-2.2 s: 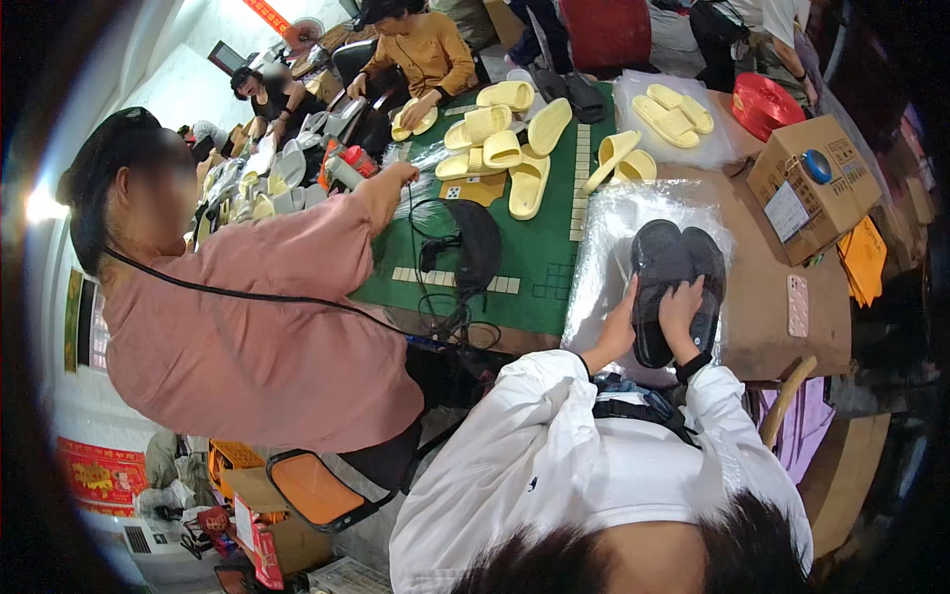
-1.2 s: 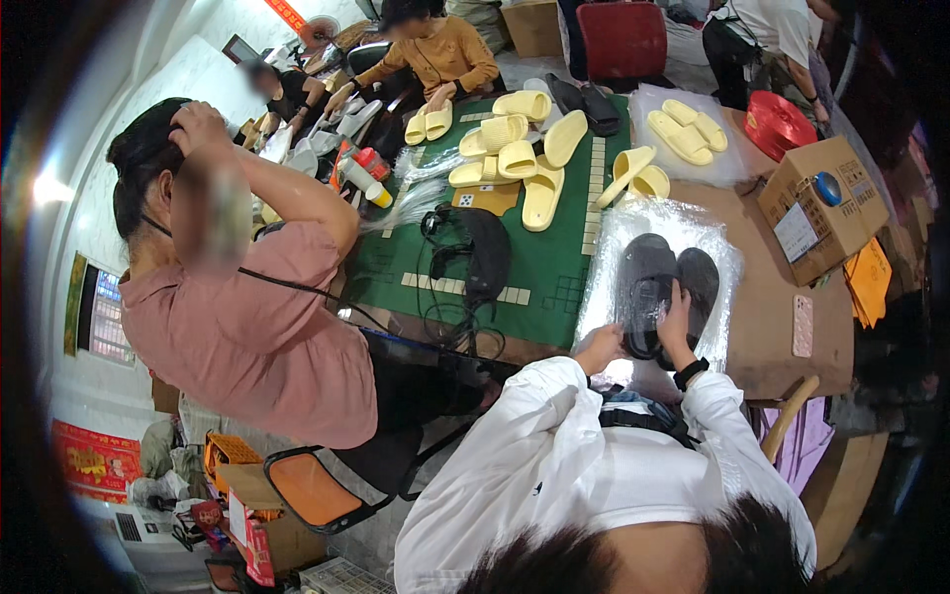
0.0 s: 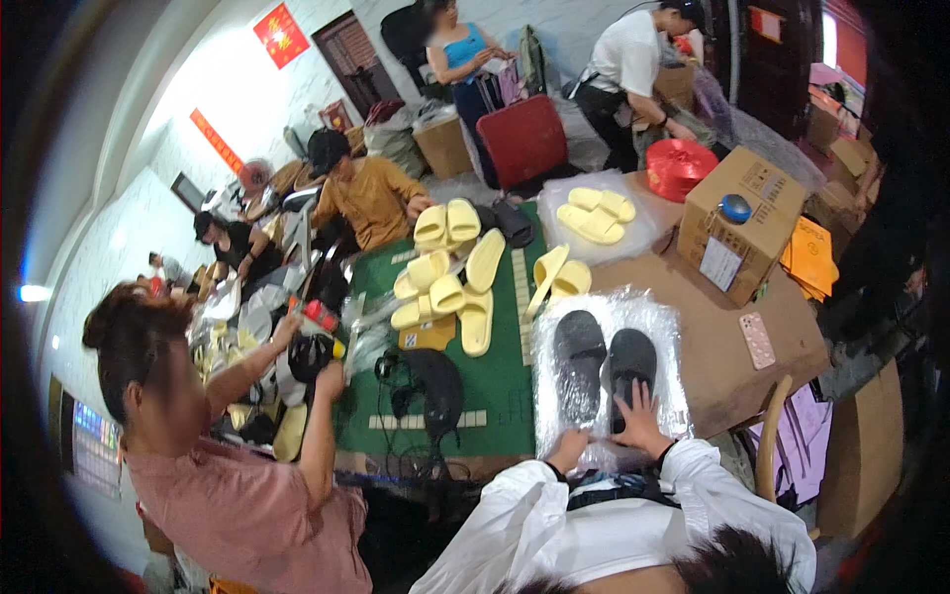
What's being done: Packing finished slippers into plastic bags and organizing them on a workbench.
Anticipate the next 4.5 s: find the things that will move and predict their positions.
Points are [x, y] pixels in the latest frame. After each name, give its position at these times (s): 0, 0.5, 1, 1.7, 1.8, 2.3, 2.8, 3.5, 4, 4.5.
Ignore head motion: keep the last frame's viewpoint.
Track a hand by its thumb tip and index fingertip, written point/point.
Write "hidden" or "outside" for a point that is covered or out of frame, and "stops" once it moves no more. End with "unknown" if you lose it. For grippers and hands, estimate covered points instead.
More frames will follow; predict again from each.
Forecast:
pair of black slippers: [607, 368] [602, 367] [597, 358] [602, 359] [604, 357] [603, 349] [614, 349] [611, 352] stops
left hand: [587, 432]/[589, 437] [586, 433]/[590, 431] [578, 443]/[584, 439] [597, 437]/[599, 434] [601, 434]/[601, 431] [605, 424]/[602, 423] [609, 429]/[608, 430] [619, 420]/[624, 428] [420, 448]/[392, 429] [428, 494]/[402, 481]
right hand: [611, 440]/[619, 397] [616, 444]/[611, 404] [624, 418]/[626, 391] [604, 433]/[602, 425] [608, 432]/[605, 425] [607, 424]/[597, 406] [622, 431]/[613, 409] [632, 383]/[608, 395] [608, 421]/[613, 441] [449, 422]/[482, 417]

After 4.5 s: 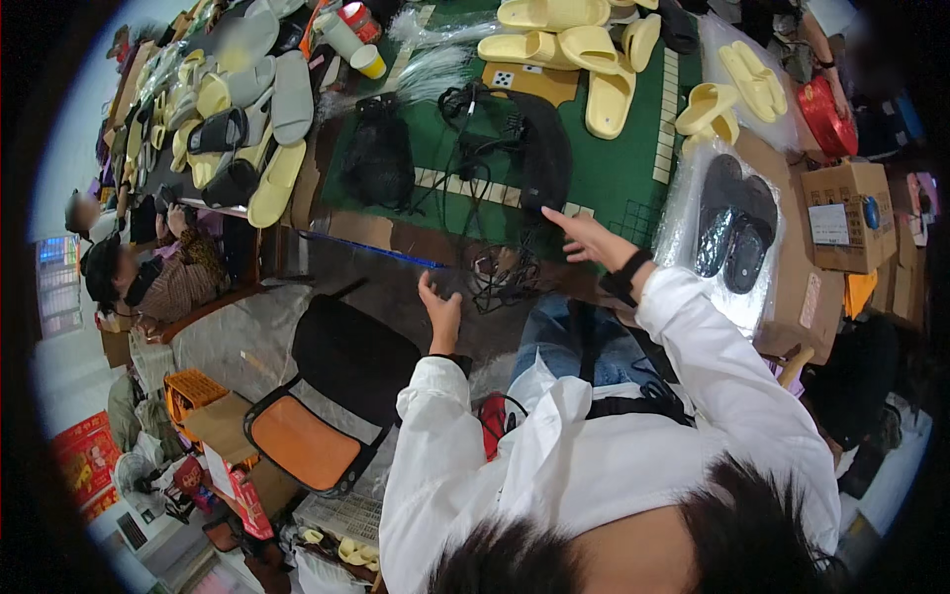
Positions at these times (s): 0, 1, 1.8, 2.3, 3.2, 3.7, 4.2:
pair of black slippers: [735, 226] [735, 226] [735, 226] [735, 226] [735, 226] [735, 226] [744, 305]
clear plastic bag: [730, 242] [730, 242] [730, 242] [730, 242] [730, 242] [719, 249] [771, 344]
black waist pouch: [543, 153] [525, 149] [527, 140] [520, 146] [507, 142] [520, 142] [520, 142]
bundle of black cables: [494, 273] [455, 226] [378, 145] [371, 155] stops
left hand: [462, 297]/[427, 272] [411, 267]/[399, 266] [354, 104]/[359, 89] [352, 112]/[383, 85] [450, 116]/[445, 95] [623, 318]/[631, 307] [663, 356]/[674, 338]
right hand: [541, 217]/[567, 219] [512, 176]/[528, 184] [492, 158]/[486, 174] [437, 261]/[452, 250] [501, 248]/[492, 256] [684, 271]/[681, 283] [803, 379]/[801, 374]

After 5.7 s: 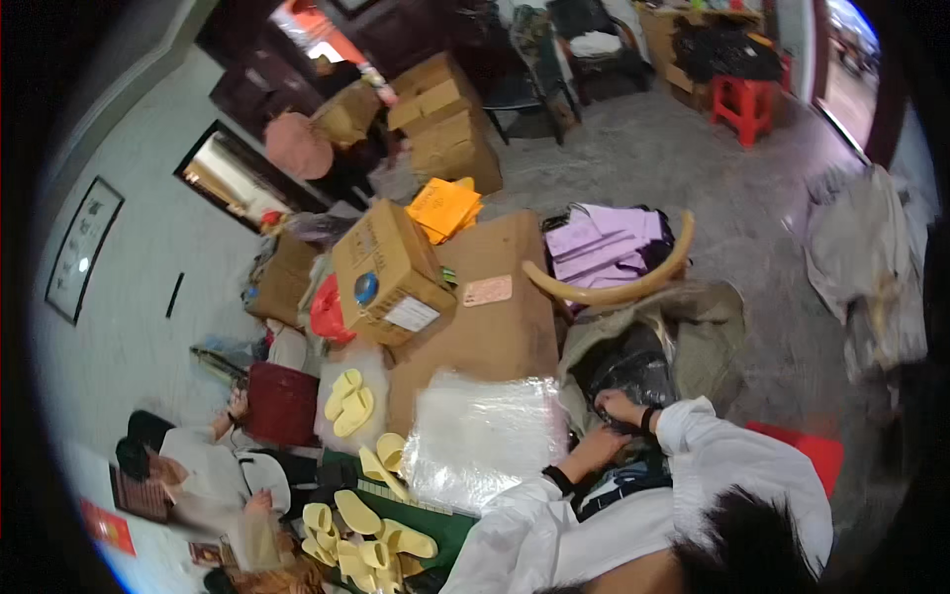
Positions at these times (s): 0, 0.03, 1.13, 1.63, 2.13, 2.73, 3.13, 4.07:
olive green woven sack: [661, 349] [657, 348] [643, 351] [642, 342] [632, 347] [601, 306] [613, 321] [613, 324]
left hand: [608, 441]/[613, 436] [612, 442]/[621, 436] [621, 441]/[626, 429] [606, 455]/[607, 446] [607, 444]/[607, 446] [580, 474]/[573, 455] [572, 503]/[567, 494] [536, 572]/[532, 570]
right hand: [589, 394]/[586, 395] [585, 397]/[582, 400] [677, 358]/[680, 331] [627, 344]/[623, 333] [617, 282]/[613, 272] [515, 269]/[510, 241] [513, 273]/[506, 246] [532, 263]/[531, 256]

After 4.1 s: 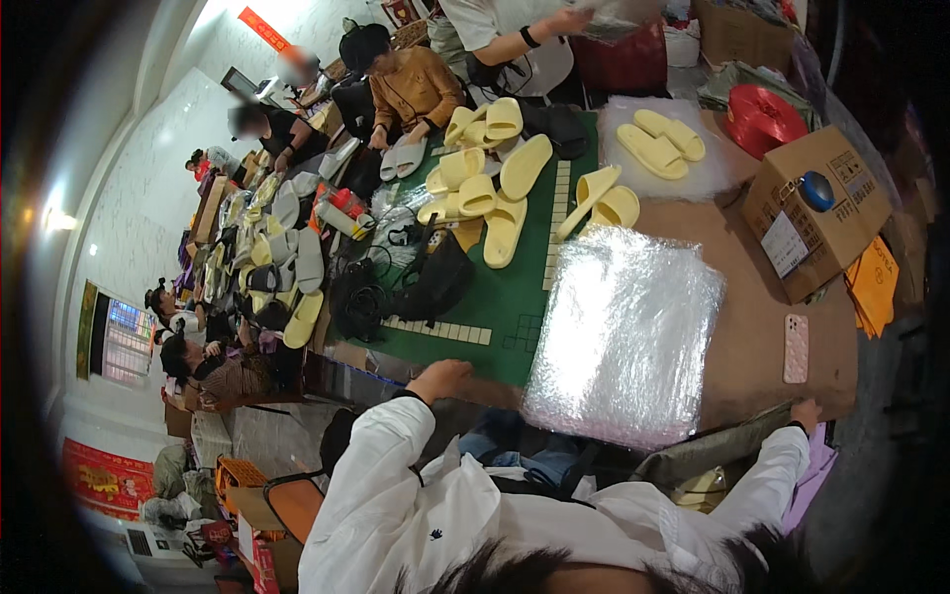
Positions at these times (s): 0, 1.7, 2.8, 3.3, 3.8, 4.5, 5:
pair of yellow slippers: [485, 220] [497, 218] [578, 299] [627, 345] [619, 351] [610, 457] [596, 442]
left hand: [466, 379]/[470, 372] [529, 255]/[507, 237] [571, 408]/[571, 373] [565, 416]/[584, 404] [568, 415]/[586, 411] [573, 395]/[600, 373] [574, 378]/[596, 356]
right hand: [801, 405]/[807, 403] [208, 511]/[192, 487] [608, 317]/[630, 284] [671, 326]/[688, 307] [620, 368]/[623, 360] [641, 493]/[640, 471] [616, 459]/[617, 454]

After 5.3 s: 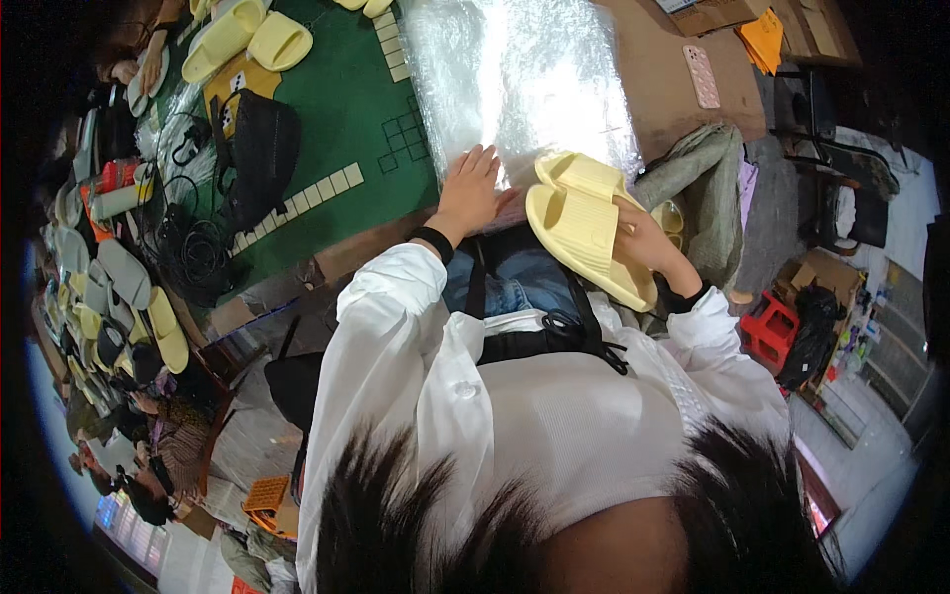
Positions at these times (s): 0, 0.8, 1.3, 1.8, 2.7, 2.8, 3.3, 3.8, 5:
pair of yellow slippers: [588, 226] [594, 229] [599, 236] [598, 255] [585, 230] [590, 215] [599, 186] [557, 104] [672, 78]
clear plastic bag: [520, 107] [520, 108] [522, 108] [521, 101] [521, 97] [521, 97] [533, 111] [558, 104] [697, 85]
left hand: [503, 184]/[499, 159] [499, 188]/[501, 176] [511, 199]/[517, 186] [498, 188]/[516, 165] [510, 173]/[508, 163] [517, 171]/[512, 164] [560, 215]/[569, 201] [614, 253]/[639, 237] outside
right hand: [609, 230]/[596, 211] [621, 237]/[609, 222] [622, 247]/[610, 232] [633, 263]/[619, 255] [605, 239]/[592, 226] [606, 221]/[596, 207] [596, 215]/[596, 201] [573, 179]/[568, 152] [751, 76]/[740, 66]

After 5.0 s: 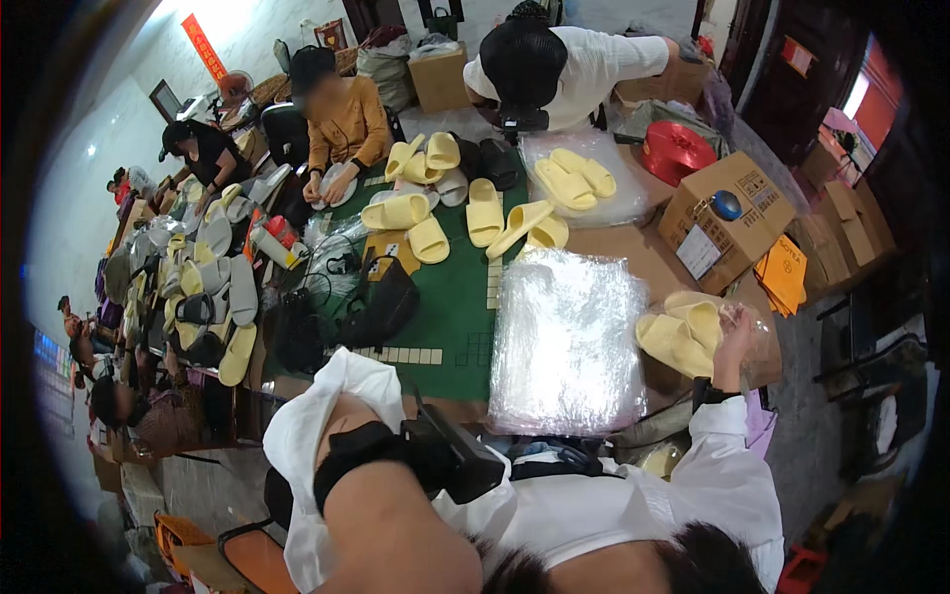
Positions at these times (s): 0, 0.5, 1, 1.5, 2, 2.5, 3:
clear plastic bag: [702, 337] [683, 332] stops
pink phone: [720, 331] [720, 331] [720, 331] [720, 331] [720, 331] [700, 314] [707, 340]

